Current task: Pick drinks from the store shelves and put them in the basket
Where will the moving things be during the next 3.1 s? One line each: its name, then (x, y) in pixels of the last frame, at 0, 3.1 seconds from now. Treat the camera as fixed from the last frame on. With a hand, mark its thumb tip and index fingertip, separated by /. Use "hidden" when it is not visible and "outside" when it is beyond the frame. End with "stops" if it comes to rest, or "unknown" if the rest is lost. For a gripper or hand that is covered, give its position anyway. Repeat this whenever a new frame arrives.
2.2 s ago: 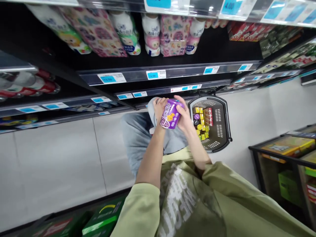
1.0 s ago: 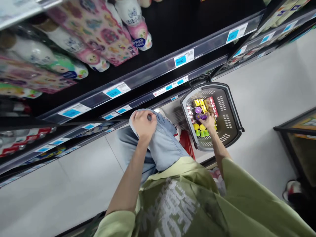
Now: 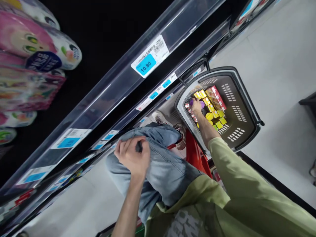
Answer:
purple drink can: (192, 103) (178, 151)
left hand: (142, 140)/(146, 140) (134, 149)/(142, 146)
right hand: (192, 105)/(192, 99) (195, 124)/(189, 97)

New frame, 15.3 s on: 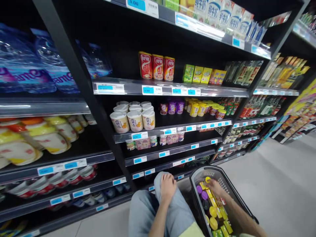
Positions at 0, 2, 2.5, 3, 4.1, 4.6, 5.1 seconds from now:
red cup with yellow lid: hidden (179, 185) (178, 175) hidden (189, 198) (180, 198) (178, 197)

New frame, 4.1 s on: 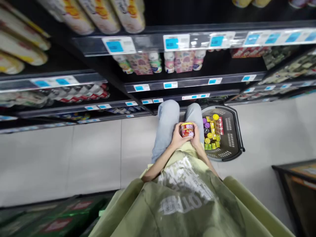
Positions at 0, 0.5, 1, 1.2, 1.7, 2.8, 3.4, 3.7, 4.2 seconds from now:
red cup with yellow lid: (187, 130) (179, 128) (177, 127) (177, 127) (178, 128) (177, 129) (174, 130) (174, 128) (180, 128)
left hand: (193, 137)/(183, 124) (183, 136)/(175, 122) (180, 131)/(174, 122) (181, 131)/(175, 122) (182, 133)/(175, 122) (180, 136)/(176, 123) (178, 133)/(174, 123) (176, 133)/(172, 122) (182, 134)/(176, 122)
right hand: (196, 126)/(189, 124) (185, 123)/(181, 122) (172, 128)/(181, 122) (173, 128)/(182, 122) (181, 122)/(178, 122) (181, 122)/(177, 123) (176, 123)/(175, 122) (169, 129)/(177, 120) (183, 124)/(177, 121)

